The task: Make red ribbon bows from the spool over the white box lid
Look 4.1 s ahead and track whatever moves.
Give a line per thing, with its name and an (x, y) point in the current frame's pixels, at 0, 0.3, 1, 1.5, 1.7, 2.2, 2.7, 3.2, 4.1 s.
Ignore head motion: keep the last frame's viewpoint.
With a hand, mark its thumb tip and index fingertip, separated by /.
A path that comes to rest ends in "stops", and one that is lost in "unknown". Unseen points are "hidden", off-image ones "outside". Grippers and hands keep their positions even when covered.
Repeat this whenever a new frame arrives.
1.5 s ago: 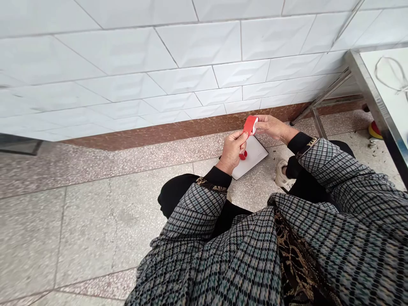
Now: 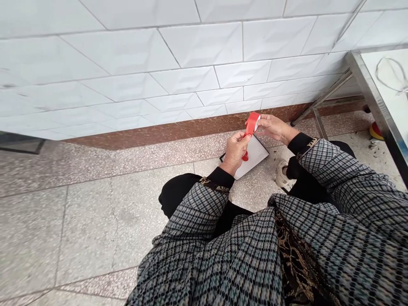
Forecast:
red ribbon loop: (252, 123) (253, 124) (251, 126) (251, 126) (251, 127) (252, 133) (253, 121) (250, 124) (250, 125)
left hand: (254, 132)/(247, 139) (253, 130)/(249, 140) (252, 134)/(247, 127) (254, 134)/(249, 125) (255, 134)/(250, 125) (256, 141)/(251, 133) (252, 132)/(245, 139) (253, 131)/(245, 140) (251, 133)/(246, 128)
right hand: (253, 125)/(253, 122) (252, 126)/(253, 124) (247, 128)/(248, 127) (247, 128)/(248, 128) (247, 128)/(248, 129) (252, 135)/(245, 129) (252, 125)/(248, 119) (250, 127)/(249, 125) (245, 127)/(246, 128)

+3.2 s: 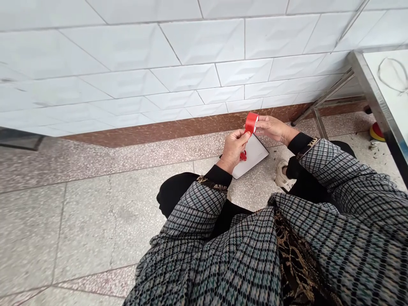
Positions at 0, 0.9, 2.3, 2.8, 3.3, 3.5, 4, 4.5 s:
left hand: (253, 130)/(246, 139) (252, 132)/(246, 126) (251, 129)/(245, 137) (252, 129)/(247, 137) (254, 130)/(248, 139) (254, 131)/(249, 140) (252, 135)/(248, 127) (255, 136)/(251, 131)

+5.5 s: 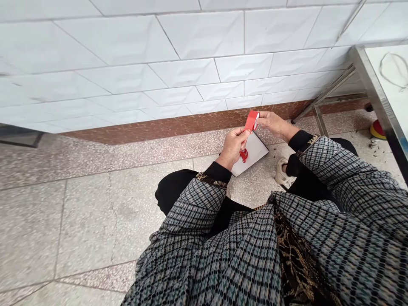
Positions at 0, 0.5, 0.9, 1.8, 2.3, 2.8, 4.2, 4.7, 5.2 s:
red ribbon loop: (252, 120) (251, 121) (251, 122) (251, 129) (253, 119) (253, 119) (252, 121) (251, 124) (253, 118)
left hand: (253, 128)/(248, 135) (255, 128)/(248, 137) (252, 129)/(245, 128) (256, 134)/(250, 130) (252, 127)/(246, 135) (253, 128)/(246, 136) (252, 131)/(246, 128) (254, 130)/(249, 125) (249, 127)/(246, 132)
right hand: (253, 123)/(253, 123) (250, 122)/(250, 123) (249, 124)/(249, 123) (251, 133)/(247, 124) (254, 122)/(251, 117) (254, 122)/(251, 118) (248, 124)/(247, 124) (248, 128)/(247, 124) (255, 124)/(249, 117)

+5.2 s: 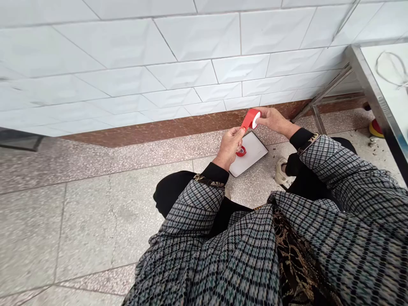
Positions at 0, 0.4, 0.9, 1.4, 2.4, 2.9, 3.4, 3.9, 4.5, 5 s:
red ribbon loop: (251, 118) (250, 119) (250, 119) (250, 120) (250, 122) (249, 128) (250, 120) (250, 121) stops
right hand: (254, 124)/(247, 118) (253, 124)/(251, 122) (252, 124)/(251, 121) (249, 125)/(248, 122) (244, 126)/(246, 127) (249, 132)/(244, 123) (252, 123)/(250, 123) (252, 124)/(251, 125) (251, 126)/(251, 126) (250, 126)/(250, 126)

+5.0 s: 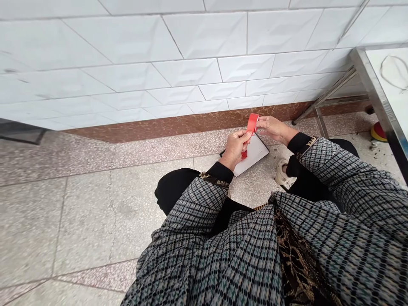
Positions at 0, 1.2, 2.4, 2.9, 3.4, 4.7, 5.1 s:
left hand: (255, 130)/(251, 137) (252, 128)/(245, 125) (251, 125)/(244, 135) (252, 126)/(245, 136) (255, 127)/(247, 137) (252, 128)/(247, 134) (255, 130)/(250, 138)

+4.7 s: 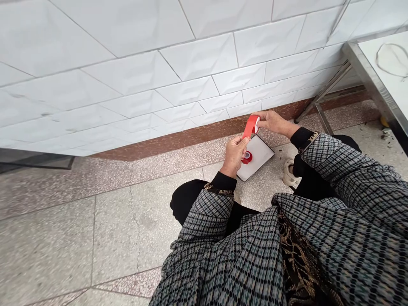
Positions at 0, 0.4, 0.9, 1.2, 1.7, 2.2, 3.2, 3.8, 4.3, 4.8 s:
left hand: (252, 134)/(248, 139) (255, 135)/(251, 143) (255, 135)/(254, 142) (256, 135)/(255, 144) (256, 135)/(254, 143) (254, 136)/(249, 130) (251, 132)/(247, 139) (253, 133)/(252, 142) (254, 132)/(254, 142) (256, 132)/(256, 144)
right hand: (253, 128)/(250, 125) (254, 127)/(250, 124) (248, 130)/(248, 128) (246, 130)/(248, 128) (247, 131)/(250, 129) (247, 132)/(246, 132) (258, 131)/(249, 129) (256, 132)/(252, 132) stops

